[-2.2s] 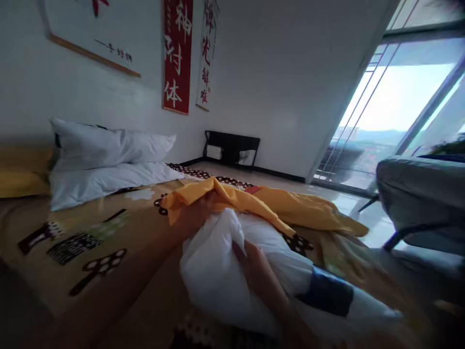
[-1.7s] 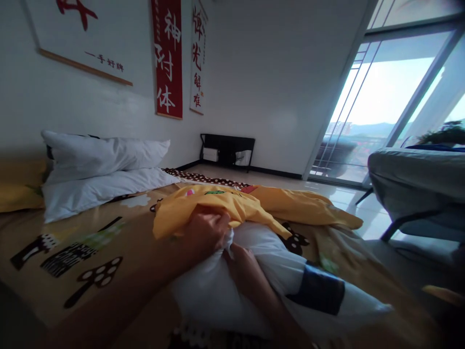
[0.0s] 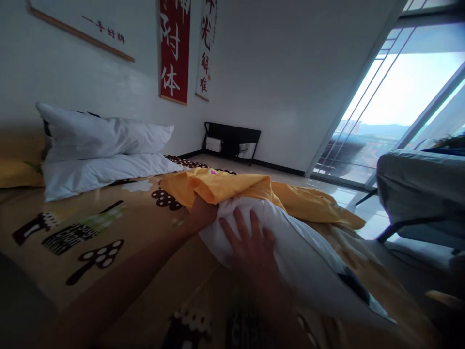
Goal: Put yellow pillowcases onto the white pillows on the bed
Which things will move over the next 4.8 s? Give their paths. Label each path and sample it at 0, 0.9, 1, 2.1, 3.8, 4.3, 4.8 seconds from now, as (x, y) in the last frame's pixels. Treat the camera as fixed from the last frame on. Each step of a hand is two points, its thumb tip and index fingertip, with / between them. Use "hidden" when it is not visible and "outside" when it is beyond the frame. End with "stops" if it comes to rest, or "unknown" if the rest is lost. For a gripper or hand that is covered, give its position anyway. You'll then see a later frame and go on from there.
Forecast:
white pillow with dark patch: (291, 252) (312, 252) (315, 252) (307, 238) (179, 279) (198, 269) (224, 267)
yellow pillowcase: (222, 187) (230, 186) (231, 186) (230, 199) (196, 193) (215, 196) hidden
left hand: (220, 198)/(226, 191) (225, 204)/(227, 206) (222, 199)/(224, 202) (248, 262)/(250, 262) (190, 215)/(197, 198) (224, 191)/(221, 201) unknown
right hand: (231, 246)/(223, 224) (252, 234)/(253, 216) (247, 249)/(247, 227) (237, 239)/(228, 242) (210, 285)/(207, 263) (222, 277)/(228, 280) (233, 296)/(226, 263)

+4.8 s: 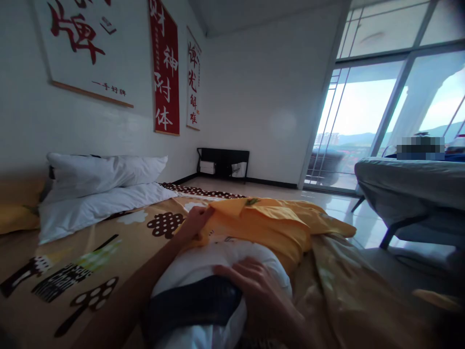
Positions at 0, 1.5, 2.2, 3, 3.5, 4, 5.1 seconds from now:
white pillow with dark patch: (214, 286) (206, 292) (206, 287) (206, 281) (227, 278) (227, 261) (261, 261)
yellow pillowcase: hidden (230, 218) (242, 226) (239, 223) (251, 228) (251, 221) (250, 212)
right hand: (224, 314)/(216, 281) (212, 337)/(199, 309) (215, 308)/(201, 297) (225, 278)/(220, 274) (238, 262)/(236, 259) (241, 265)/(245, 250) (247, 245)/(252, 248)

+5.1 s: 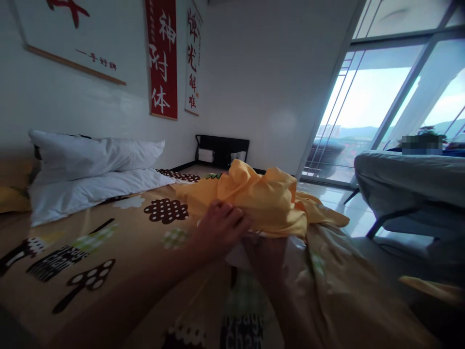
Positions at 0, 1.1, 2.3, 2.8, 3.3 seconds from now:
white pillow with dark patch: (258, 247) (265, 243) hidden hidden (236, 260)
yellow pillowcase: (251, 199) (245, 192) (247, 200) (232, 215) (262, 198)
left hand: (243, 225)/(242, 227) (230, 210)/(227, 218) unknown
right hand: (245, 232)/(249, 235) (213, 260)/(202, 247) (253, 242)/(248, 232) unknown

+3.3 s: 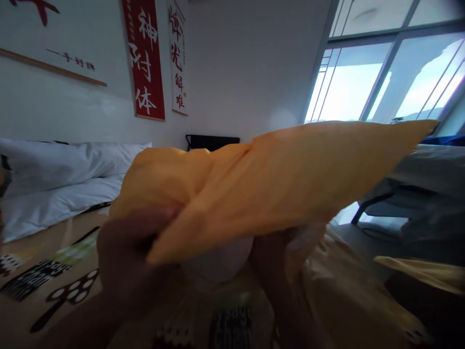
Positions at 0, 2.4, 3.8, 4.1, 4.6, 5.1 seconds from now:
white pillow with dark patch: (222, 257) (198, 230) (214, 217) stops
yellow pillowcase: (240, 194) (190, 275) (203, 264) stops
left hand: (184, 204)/(174, 230) (168, 229)/(157, 236) (175, 214)/(170, 221) stops
right hand: (247, 232)/(241, 214) (245, 257)/(246, 239) (255, 228)/(252, 221) stops

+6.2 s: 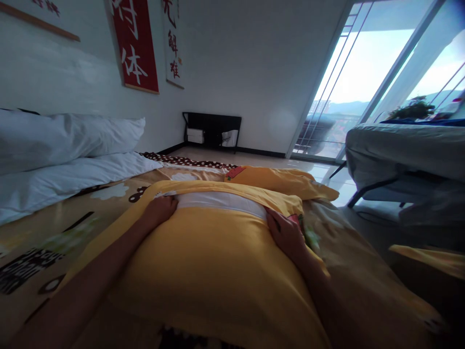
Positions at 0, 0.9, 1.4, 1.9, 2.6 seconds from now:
white pillow with dark patch: (221, 203) (219, 201) (211, 187) (195, 217) (184, 214)
yellow pillowcase: (212, 257) (208, 246) (215, 230) (201, 262) (181, 251)
left hand: (175, 200)/(171, 206) (167, 187)/(169, 187) (155, 159)/(159, 161) (138, 200)/(141, 200) (135, 211)/(135, 211)
right hand: (269, 216)/(263, 209) (274, 220)/(271, 219) (300, 173)/(297, 177) (259, 230)/(261, 238) unknown

